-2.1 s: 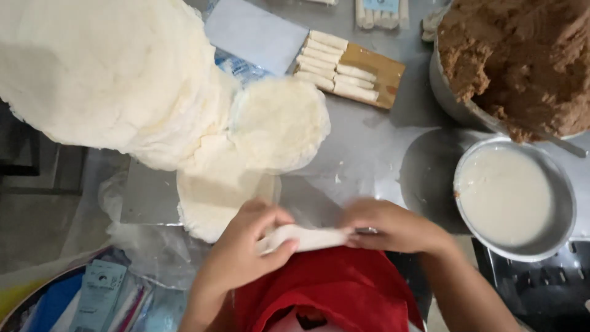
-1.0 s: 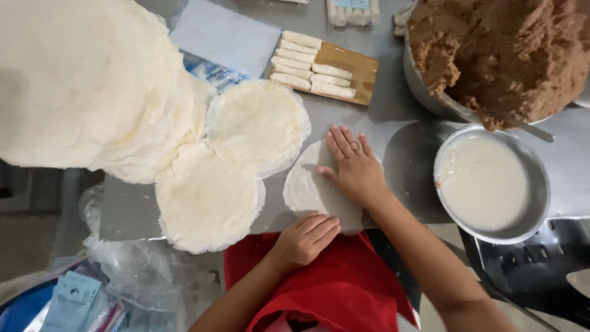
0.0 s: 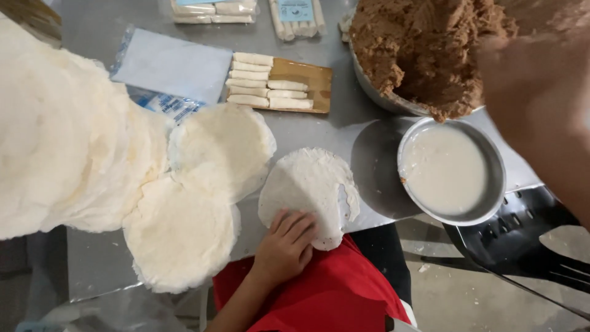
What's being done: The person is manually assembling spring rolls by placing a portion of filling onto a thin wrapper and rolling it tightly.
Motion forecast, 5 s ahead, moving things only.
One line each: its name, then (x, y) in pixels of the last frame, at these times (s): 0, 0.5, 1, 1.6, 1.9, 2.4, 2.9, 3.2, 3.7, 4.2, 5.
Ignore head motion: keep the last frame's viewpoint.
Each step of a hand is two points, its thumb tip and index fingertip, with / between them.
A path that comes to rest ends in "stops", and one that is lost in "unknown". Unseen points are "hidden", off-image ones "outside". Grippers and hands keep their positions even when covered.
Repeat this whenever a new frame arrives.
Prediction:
thin spring roll wrapper: (309, 196) (309, 196) (309, 196) (309, 196) (309, 196) (309, 196) (309, 196) (309, 196) (307, 194) (310, 186) (311, 174)
metal fork: (453, 107) (445, 100) (329, 213) (349, 188) (342, 208) (328, 207) (336, 212) (330, 218) (343, 170) (380, 155) (463, 121)
left hand: (312, 243)/(317, 230) (312, 232)/(315, 228) (303, 228)/(297, 238) (295, 227)/(299, 238) (297, 228)/(302, 233) (302, 241)/(303, 247) (307, 243)/(310, 240) (310, 253)/(310, 243) (307, 228)/(310, 231) (329, 232)/(322, 204) (298, 198)/(301, 197)
right hand: (499, 73)/(507, 66) (488, 105)/(467, 95) (374, 212)/(363, 210) (383, 198)/(374, 189) (393, 221)/(362, 203) (363, 206)/(361, 207) (374, 217)/(371, 217) (372, 214)/(357, 217) (385, 163)/(381, 166) (427, 117)/(411, 111) (309, 199)/(303, 192)

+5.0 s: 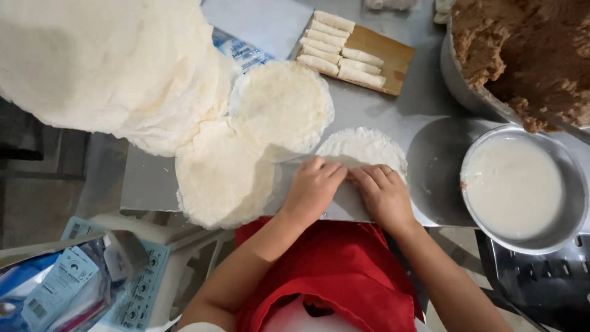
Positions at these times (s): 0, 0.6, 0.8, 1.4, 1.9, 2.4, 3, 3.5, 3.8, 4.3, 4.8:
thin spring roll wrapper: (361, 155) (369, 155) (360, 154) (364, 152) (356, 155) (356, 156) (359, 168) (356, 165) (361, 156) (375, 130) (380, 43)
left hand: (342, 175)/(346, 175) (358, 184)/(359, 180) (356, 182)/(358, 176) (352, 188)/(364, 159) (357, 181)/(372, 165) (349, 181)/(350, 179) (349, 174)/(342, 172) (352, 160)/(344, 157) (352, 168)/(357, 149) (359, 135)/(373, 120) (369, 44)/(373, 33)
right hand: (354, 179)/(350, 170) (383, 186)/(372, 180) (375, 189)/(359, 182) (361, 185)/(355, 177) (369, 192)/(357, 189) (366, 183)/(362, 179) (362, 189)/(355, 182) (368, 178)/(367, 167) (368, 155)/(366, 147) (384, 142)/(389, 128) (392, 51)/(393, 37)

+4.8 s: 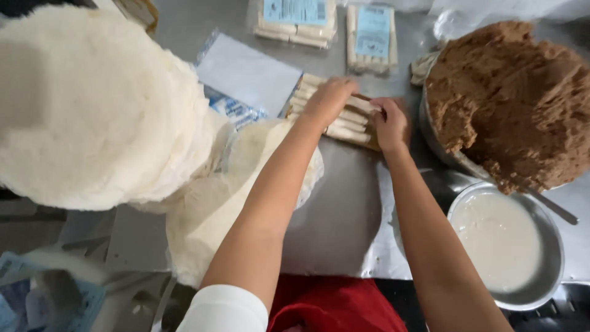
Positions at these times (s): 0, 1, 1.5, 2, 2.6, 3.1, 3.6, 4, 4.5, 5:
thin spring roll wrapper: (362, 104) (348, 104) stops
small stack of round wrappers: (263, 152) (263, 152) (275, 164) (347, 209) (334, 207) (344, 203) (344, 203) (341, 205) (344, 211) (338, 214)
left hand: (352, 103)/(355, 93) (239, 148)/(233, 147) (244, 151)/(239, 152) (326, 218)/(342, 210) (308, 236)/(298, 211) (322, 233)/(319, 225) (326, 233)/(321, 221) (314, 236)/(308, 223) (329, 237)/(320, 220) (322, 234)/(326, 230)
right hand: (374, 111)/(373, 99) (327, 230)/(324, 203) (357, 236)/(353, 223) (356, 221)/(384, 176) (339, 233)/(335, 220) (329, 236)/(329, 231) (331, 240)/(335, 237) (345, 226)/(346, 225) (326, 260)/(333, 215) (330, 232)/(326, 220)

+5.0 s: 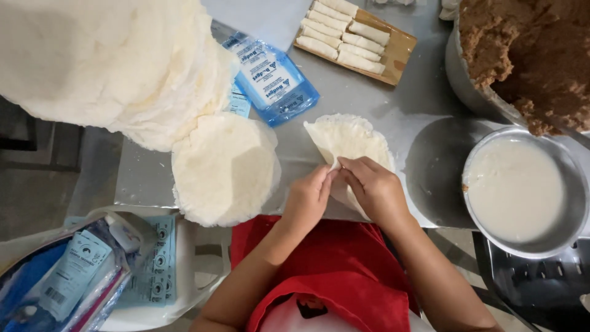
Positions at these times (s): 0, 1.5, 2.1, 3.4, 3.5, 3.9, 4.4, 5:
small stack of round wrappers: (352, 155) (375, 159) (369, 155) (376, 166) (375, 164) (382, 161) (368, 178) (387, 185)
left hand: (335, 174)/(338, 172) (354, 164)/(345, 148) (325, 161)/(326, 162) (354, 180)/(337, 171) (350, 177)/(328, 174) (344, 166)/(342, 160) (353, 172)/(337, 160) (333, 167)/(335, 159)
right hand: (342, 174)/(339, 161) (378, 182)/(381, 157) (326, 186)/(335, 166) (352, 179)/(347, 176) (365, 179)/(361, 179) (369, 173)/(365, 164) (380, 184)/(378, 176) (397, 169)/(399, 156)

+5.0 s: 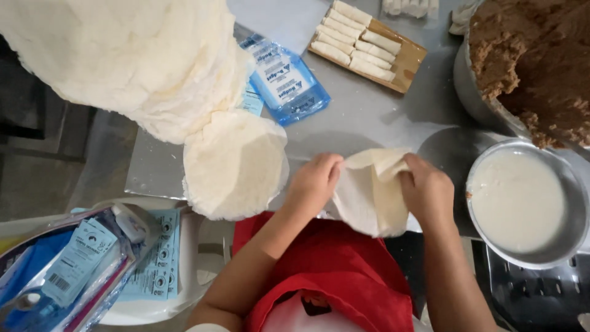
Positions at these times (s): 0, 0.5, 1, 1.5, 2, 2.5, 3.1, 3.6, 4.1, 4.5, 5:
metal fork: (577, 148) (577, 148) (577, 148) (577, 148) (577, 148) (577, 148) (577, 148) (577, 148) (577, 148) (508, 165) (442, 181)
small stack of round wrappers: (390, 189) (375, 210) (382, 186) (394, 172) (426, 97) (284, 99) stops
thin spring roll wrapper: (353, 194) (378, 164) (353, 167) (348, 159) (304, 182) (372, 153) (362, 171) (349, 170) (358, 171) stops
left hand: (339, 167)/(341, 160) (359, 176)/(365, 172) (379, 181)/(363, 155) (365, 175)/(353, 152) (319, 184)/(321, 161) (357, 185)/(364, 178) (357, 219)/(358, 213) (357, 221)/(358, 215) (364, 235)/(356, 219) (343, 214)/(371, 196) (354, 218)/(359, 207)
right hand: (402, 173)/(403, 160) (369, 188)/(386, 170) (376, 169)/(395, 141) (401, 152)/(400, 147) (410, 125)/(408, 106) (431, 158)/(427, 147) (384, 175)/(389, 145) (359, 156)/(368, 129) (402, 198)/(408, 179) outside (577, 133)/(569, 133)

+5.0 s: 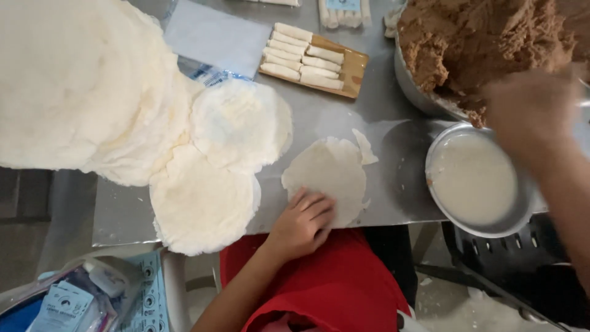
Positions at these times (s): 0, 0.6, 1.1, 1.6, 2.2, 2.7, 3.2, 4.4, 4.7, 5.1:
metal fork: (403, 174) (352, 197) (363, 193) (373, 189) (358, 167) hidden hidden (511, 133) stops
thin spring roll wrapper: (325, 180) (325, 180) (325, 180) (325, 180) (326, 179) (325, 164) (329, 161) (330, 157) (330, 156) (325, 154)
left hand: (330, 225)/(333, 214) (328, 231)/(328, 226) (325, 225)/(323, 229) (322, 230)/(329, 224) (323, 226)/(328, 223) (351, 181)/(343, 163) (324, 194)/(322, 190) (330, 183)/(338, 177) (332, 174)/(331, 145) (323, 166)/(322, 163)
right hand: (507, 110)/(501, 111) (371, 200)/(378, 206) (394, 205)/(406, 206) (408, 206)/(420, 206) (391, 176)/(394, 181) (473, 107)/(473, 110) (324, 210)/(331, 183) (343, 193)/(335, 190) (337, 178)/(336, 173) (334, 168)/(330, 164)

